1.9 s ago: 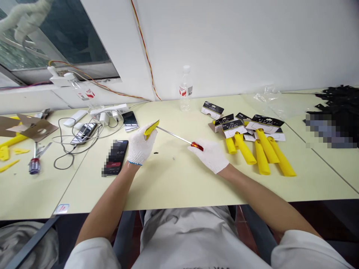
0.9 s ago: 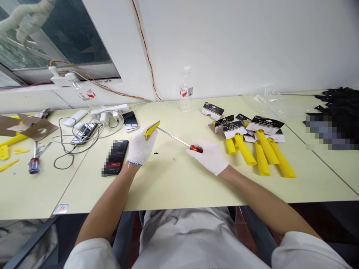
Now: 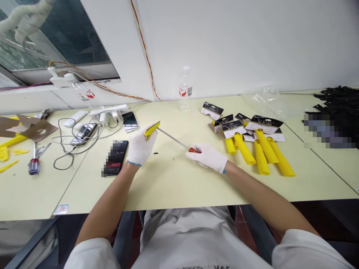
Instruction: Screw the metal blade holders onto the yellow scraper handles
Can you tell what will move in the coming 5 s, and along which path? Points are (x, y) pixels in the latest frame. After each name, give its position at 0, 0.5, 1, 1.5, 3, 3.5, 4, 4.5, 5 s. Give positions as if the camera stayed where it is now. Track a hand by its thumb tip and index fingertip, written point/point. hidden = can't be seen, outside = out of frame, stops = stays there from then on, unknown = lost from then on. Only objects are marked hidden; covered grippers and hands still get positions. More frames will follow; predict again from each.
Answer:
right hand: (187, 150)/(194, 160) (191, 142)/(193, 158) (188, 146)/(198, 163) (187, 150)/(193, 153) (187, 150)/(195, 157) (185, 153)/(190, 158) (188, 149)/(192, 153) (186, 150)/(188, 161) (188, 150)/(197, 153)

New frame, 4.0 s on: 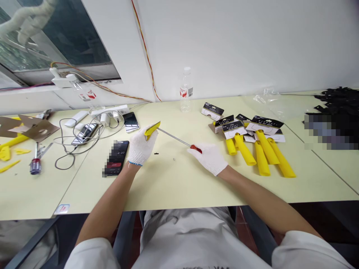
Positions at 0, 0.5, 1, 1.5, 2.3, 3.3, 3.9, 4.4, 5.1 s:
yellow scraper with metal blade holder: (150, 133) (150, 133) (150, 133) (149, 133) (150, 133) (152, 133) (156, 136) (157, 141) (159, 142)
red-handled screwdriver: (186, 143) (185, 148) (185, 145) (185, 146) (186, 144) (188, 146) (191, 138) (193, 138) (197, 136)
left hand: (155, 132)/(153, 133) (155, 131)/(153, 134) (154, 129)/(152, 131) (154, 130)/(152, 129) (154, 131)/(153, 129) (156, 132)/(155, 131) (155, 135)/(158, 128) (163, 141)/(165, 129) (169, 143)/(165, 135)
right hand: (188, 149)/(193, 154) (186, 150)/(188, 161) (188, 150)/(197, 154) (187, 151)/(195, 159) (188, 149)/(191, 152) (186, 149)/(193, 159) (194, 141)/(197, 144) (195, 141)/(199, 141) (173, 158)/(176, 159)

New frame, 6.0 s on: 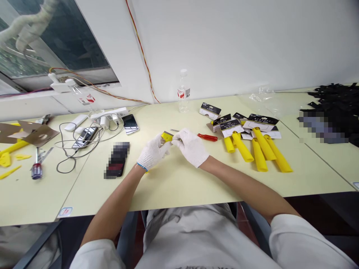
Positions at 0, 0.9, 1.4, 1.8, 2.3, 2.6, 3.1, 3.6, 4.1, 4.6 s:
yellow scraper with metal blade holder: (163, 140) (167, 145) (166, 149) (159, 145) (155, 141) (155, 141) (155, 141) (153, 138) stops
red-handled screwdriver: (198, 135) (198, 135) (198, 135) (195, 135) (187, 138) (185, 144) (185, 144) (185, 144) (185, 143) (185, 148)
left hand: (171, 142)/(169, 143) (173, 146)/(171, 147) (174, 146)/(176, 145) (163, 138)/(164, 138) (160, 133)/(159, 134) (162, 134)/(159, 132) (156, 134)/(159, 135) (155, 136)/(155, 139) stops

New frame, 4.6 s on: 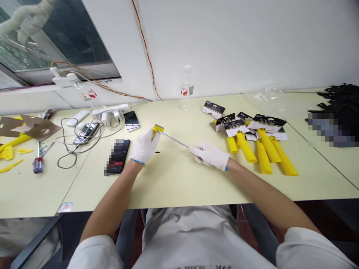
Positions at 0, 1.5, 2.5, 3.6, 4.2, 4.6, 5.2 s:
right hand: (187, 149)/(193, 158) (189, 149)/(195, 153) (189, 149)/(197, 151) (190, 151)/(194, 151) (187, 150)/(193, 158) (189, 149)/(194, 151) (187, 150)/(192, 161)

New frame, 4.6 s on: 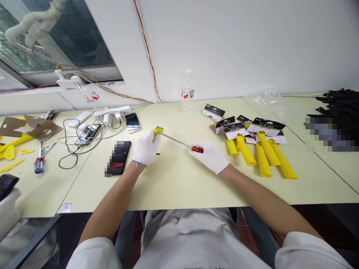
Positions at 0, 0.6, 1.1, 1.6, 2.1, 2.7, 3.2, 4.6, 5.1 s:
right hand: (189, 151)/(194, 153) (187, 152)/(193, 163) (190, 151)/(197, 154) (188, 152)/(190, 163) (189, 151)/(196, 154) (189, 151)/(189, 160) (190, 150)/(197, 154) (188, 151)/(191, 163) (189, 152)/(197, 156)

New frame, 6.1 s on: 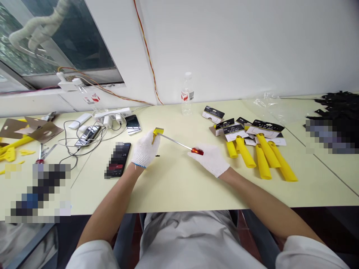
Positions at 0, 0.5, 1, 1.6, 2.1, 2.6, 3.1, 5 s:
right hand: (188, 153)/(198, 156) (187, 153)/(195, 162) (188, 153)/(199, 157) (187, 153)/(195, 162) (189, 153)/(196, 156) (188, 152)/(194, 161) (189, 154)/(197, 156) unknown

